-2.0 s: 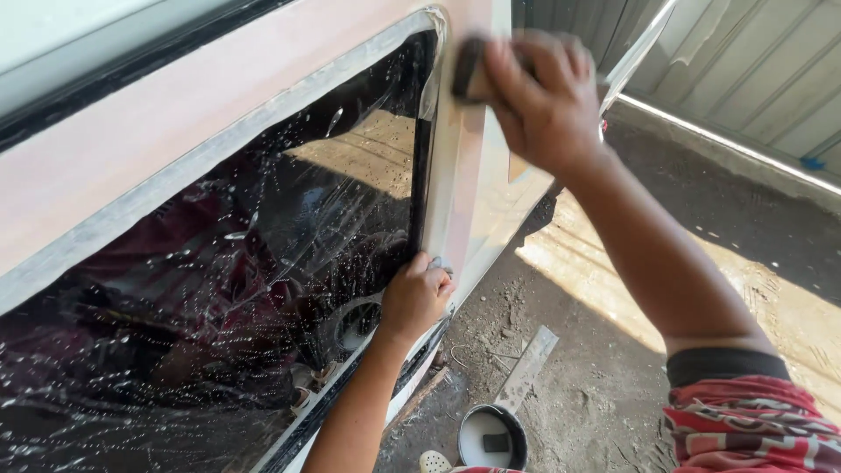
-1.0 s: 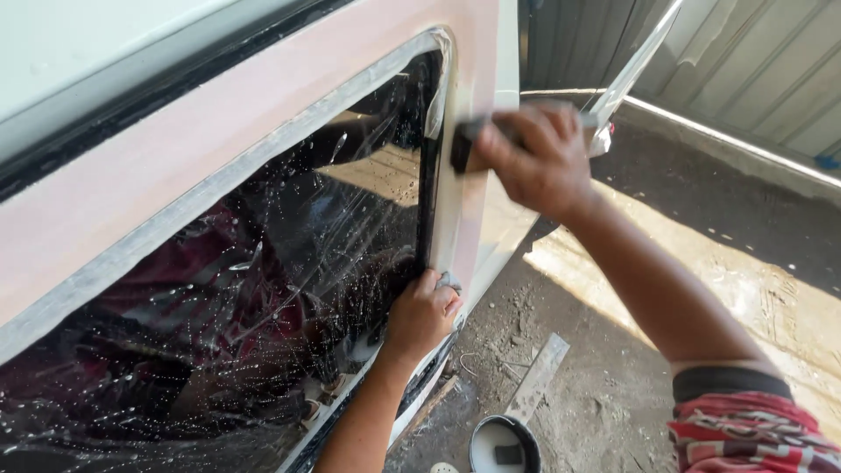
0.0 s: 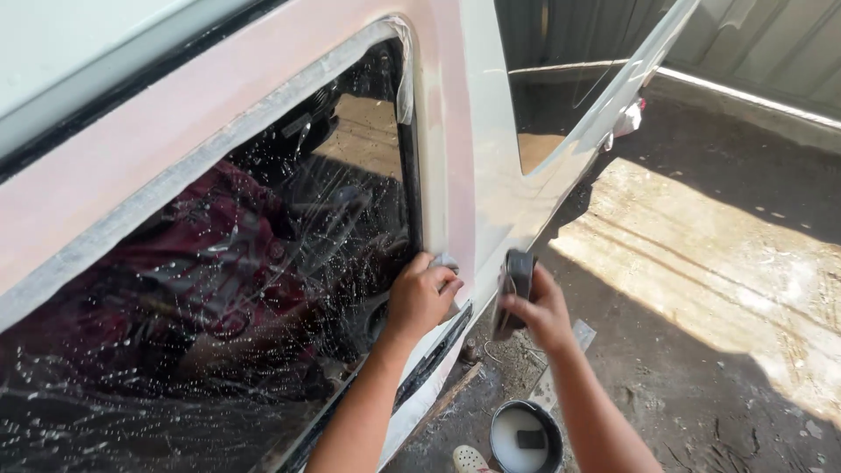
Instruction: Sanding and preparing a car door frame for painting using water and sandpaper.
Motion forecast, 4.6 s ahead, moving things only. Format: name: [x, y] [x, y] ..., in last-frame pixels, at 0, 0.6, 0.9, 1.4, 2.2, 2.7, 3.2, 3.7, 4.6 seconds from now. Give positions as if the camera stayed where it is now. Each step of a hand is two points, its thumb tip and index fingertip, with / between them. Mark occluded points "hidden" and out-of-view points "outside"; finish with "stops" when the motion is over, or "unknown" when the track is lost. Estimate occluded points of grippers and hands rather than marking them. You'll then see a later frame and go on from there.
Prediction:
dark sanding block: [514, 292] [505, 334] [505, 334] [504, 335] [509, 330] [510, 332] [512, 329] [497, 357] [476, 410]
crumpled grey-white rag: [445, 265] [480, 299] [481, 300] [484, 301] [486, 300] [487, 301] [487, 298] [445, 328] hidden
left hand: [464, 285]/[454, 279] [428, 131]/[431, 118] [410, 125]/[408, 125] [401, 126]/[399, 123] [410, 137]/[407, 121] [403, 150]/[399, 119] [480, 281]/[471, 268] [437, 321]/[436, 309] [498, 425]/[474, 398]
right hand: [501, 297]/[508, 261] [515, 328]/[506, 299] [514, 329]/[507, 301] [513, 329]/[508, 303] [514, 326]/[509, 301] [514, 327]/[510, 303] [518, 329]/[511, 301] [497, 357]/[488, 321] [490, 448]/[506, 410]

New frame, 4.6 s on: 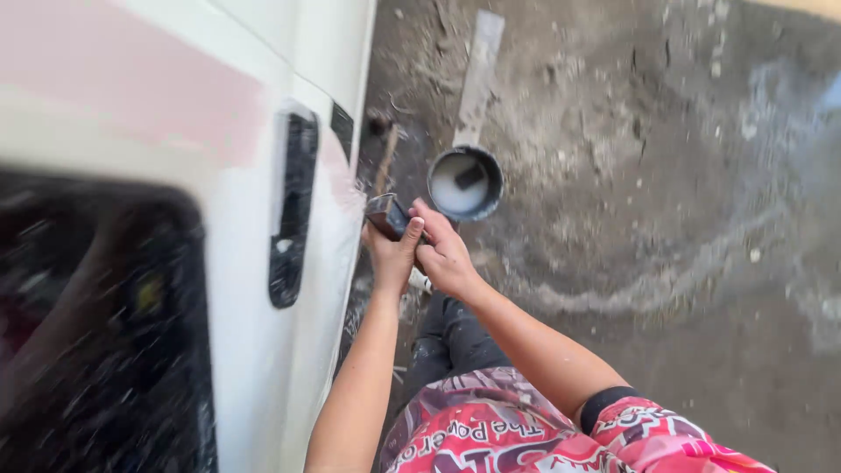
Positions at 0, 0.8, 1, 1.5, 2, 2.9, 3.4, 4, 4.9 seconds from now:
dark sanding block: [392, 219] [423, 212] [426, 220] [431, 229] [434, 221] [446, 220] [453, 224] [451, 231] [413, 308]
crumpled grey-white rag: hidden [425, 197] [424, 205] [428, 215] [430, 205] [434, 202] [440, 207] [475, 202] hidden
grey sandpaper sheet: hidden hidden hidden [504, 207] [475, 189] [486, 173] [483, 172] [488, 179] [424, 223]
left hand: [418, 219]/[387, 206] [441, 214]/[415, 198] [443, 222]/[422, 209] [447, 230]/[430, 219] [451, 223]/[433, 211] [462, 233]/[435, 208] [472, 241]/[449, 213] [458, 211]/[463, 187] [435, 309]/[415, 283]
right hand: [421, 244]/[418, 201] [486, 204]/[488, 199] [482, 216]/[492, 214] [490, 207]/[488, 208] [489, 195]/[492, 191] [501, 185]/[505, 183] [506, 176]/[506, 170] [517, 183]/[514, 178] [434, 242]/[419, 232]

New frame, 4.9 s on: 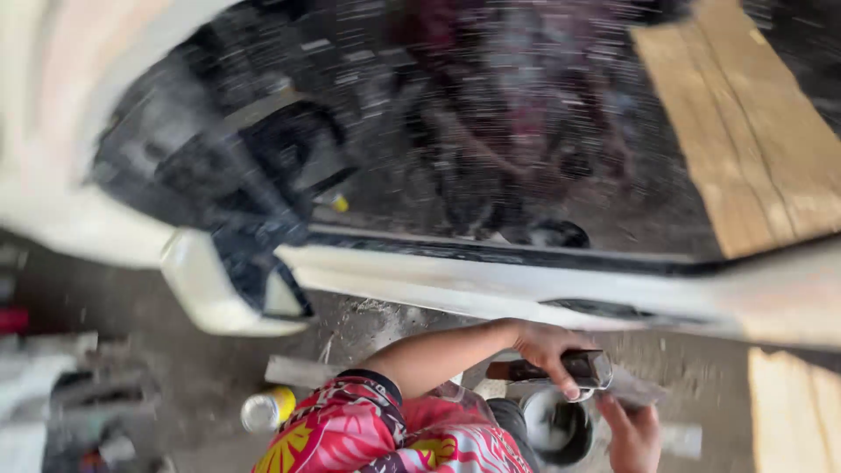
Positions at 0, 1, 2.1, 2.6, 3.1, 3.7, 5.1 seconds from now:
dark sanding block: [565, 369] [349, 352] [366, 316] [397, 285] [406, 281] [433, 306] [512, 295]
grey sandpaper sheet: [631, 390] [393, 309] [424, 294] [436, 288] [444, 287] [491, 294] hidden
left hand: [572, 397]/[589, 376] [360, 353]/[373, 315] [369, 302]/[371, 282] [403, 274]/[384, 252] [410, 268]/[408, 247] [448, 327]/[451, 281] [517, 318]/[544, 283]
right hand: [607, 396]/[615, 381] [391, 338]/[384, 285] [412, 305]/[409, 259] [417, 293]/[410, 267] [431, 291]/[423, 261] [483, 310]/[487, 264] outside

